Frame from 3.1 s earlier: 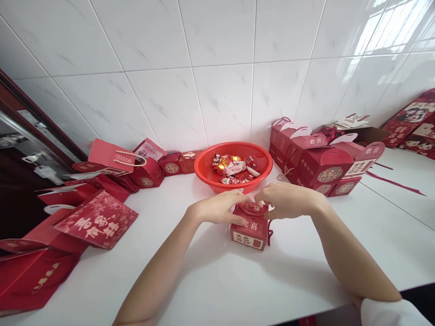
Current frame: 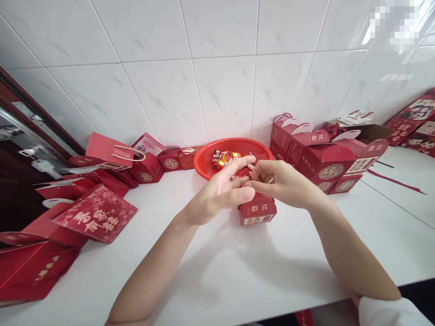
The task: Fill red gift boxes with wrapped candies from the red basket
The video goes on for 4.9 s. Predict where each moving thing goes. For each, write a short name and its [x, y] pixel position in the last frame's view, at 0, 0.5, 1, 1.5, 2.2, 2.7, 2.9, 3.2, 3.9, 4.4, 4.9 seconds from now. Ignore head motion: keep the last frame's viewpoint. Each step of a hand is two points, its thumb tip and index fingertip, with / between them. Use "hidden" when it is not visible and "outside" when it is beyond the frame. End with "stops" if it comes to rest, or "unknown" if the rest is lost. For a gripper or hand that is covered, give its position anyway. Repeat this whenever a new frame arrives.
red gift box with dark red cord handles: [256, 206] [260, 205] [262, 204] [262, 208] [280, 200] [386, 210] [416, 212] [368, 195] [362, 195] stops
left hand: [255, 190]/[257, 159] [260, 203]/[255, 172] [258, 202]/[254, 183] [260, 202]/[258, 202] [269, 196]/[264, 177] [244, 179]/[245, 181] [244, 179]/[245, 181] [244, 179]/[246, 181] [244, 181]/[246, 182] [170, 140]/[167, 135] unknown
right hand: [248, 185]/[259, 187] [260, 182]/[260, 182] [258, 183]/[256, 180] [260, 190]/[257, 187] [284, 170]/[283, 171] unknown

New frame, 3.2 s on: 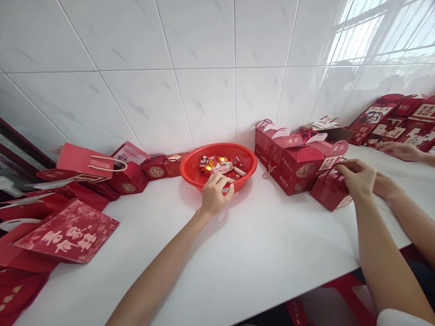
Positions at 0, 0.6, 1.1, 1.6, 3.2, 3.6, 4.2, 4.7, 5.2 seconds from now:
red gift box with gold rope handles: [86, 162] [86, 162] [86, 162] hidden [229, 218] [224, 222] [221, 225] [220, 218] [219, 219]
left hand: [230, 183]/[232, 185] [231, 185]/[232, 186] [154, 148]/[151, 144] unknown
right hand: [335, 165]/[340, 164] [327, 161]/[333, 157] [238, 230]/[229, 233] [239, 224]/[232, 227] [248, 205]/[240, 219] [232, 228]/[230, 197] [231, 227]/[231, 197] [246, 171]/[245, 172] [228, 168]/[229, 166]

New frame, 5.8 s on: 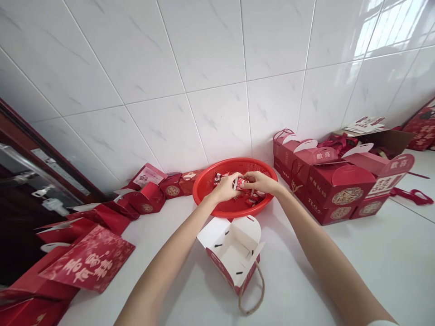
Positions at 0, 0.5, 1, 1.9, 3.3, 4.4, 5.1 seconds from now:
bunch of red wrapped candies: [237, 184] [231, 179] [230, 177] hidden [233, 175] hidden [232, 172]
red and white wrapped candies: [246, 182] [247, 173] [247, 177] [253, 168] [250, 169] [251, 173] [255, 172]
left hand: [240, 192]/[246, 180] [236, 181]/[240, 177] [234, 176]/[236, 174] unknown
right hand: [239, 186]/[239, 184] [245, 179]/[249, 174] [241, 184]/[251, 179] [247, 168]/[253, 166] [247, 166]/[252, 169] [247, 168]/[250, 171] [250, 163]/[253, 168]

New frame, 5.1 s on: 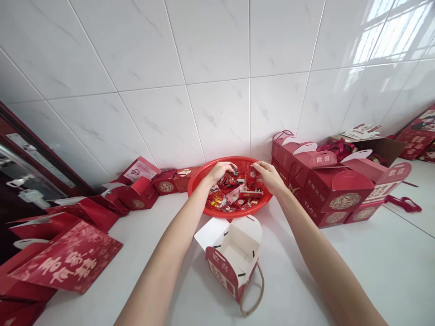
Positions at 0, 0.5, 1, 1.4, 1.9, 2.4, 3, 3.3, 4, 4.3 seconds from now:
bunch of red wrapped candies: [230, 171] [230, 174] [219, 180] [219, 182] [223, 174] [226, 180] [216, 175] [213, 173] [212, 178] [209, 188]
red and white wrapped candies: [254, 172] [248, 173] [251, 172] [251, 173] [251, 173] [247, 178] [236, 175] [236, 171] [236, 175] [232, 203]
left hand: [234, 171]/[236, 172] [240, 166]/[241, 166] [222, 187]/[225, 182] [224, 189]/[224, 187] [232, 183]/[225, 179] [228, 169]/[231, 170] [224, 172]/[225, 171] [222, 172]/[223, 167] [225, 181]/[223, 172] [221, 186]/[225, 178]
right hand: [250, 162]/[252, 168] [242, 167]/[245, 171] [245, 165]/[247, 170] [245, 164]/[247, 169] [246, 164]/[246, 169] [242, 171]/[245, 176] [230, 170]/[235, 174] [232, 166]/[236, 168] [234, 170]/[239, 169] [234, 195]/[237, 194]

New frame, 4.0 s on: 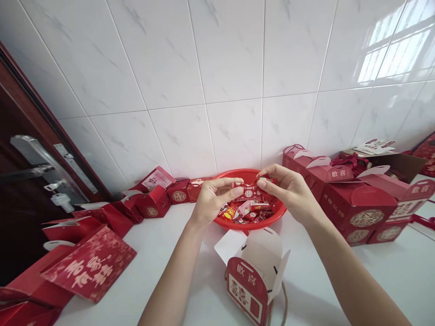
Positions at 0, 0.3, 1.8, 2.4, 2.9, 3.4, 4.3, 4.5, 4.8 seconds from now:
red gift box with gold rope handles: [254, 277] [254, 277] [253, 292] [251, 311] [245, 315] [252, 286] [244, 316] outside [290, 311]
bunch of red wrapped candies: [235, 188] [233, 198] [246, 297] hidden hidden hidden hidden hidden hidden
red and white wrapped candies: [258, 186] [255, 213] [255, 295] hidden hidden hidden hidden hidden hidden
left hand: [246, 191]/[243, 183] [244, 196]/[246, 189] [232, 283]/[238, 245] outside/[247, 299] [245, 306]/[246, 270] [252, 281]/[243, 263] [245, 268]/[262, 233] [250, 284]/[266, 235] [242, 277]/[256, 238]
right hand: [257, 182]/[259, 180] [256, 205]/[258, 204] [274, 283]/[280, 259] [259, 281]/[262, 256] [267, 281]/[252, 274] [282, 261]/[292, 289] [243, 257]/[269, 258] [250, 254]/[270, 264] [317, 245]/[323, 257]

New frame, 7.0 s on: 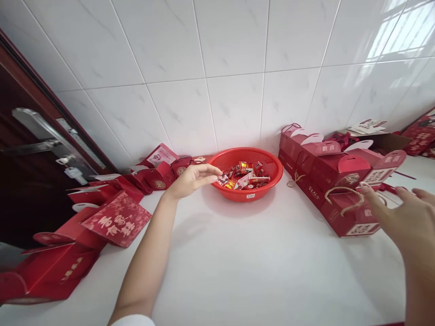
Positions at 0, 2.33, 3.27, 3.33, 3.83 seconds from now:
small dark red gift box with gold lettering: hidden hidden [192, 203] [197, 206] [219, 216]

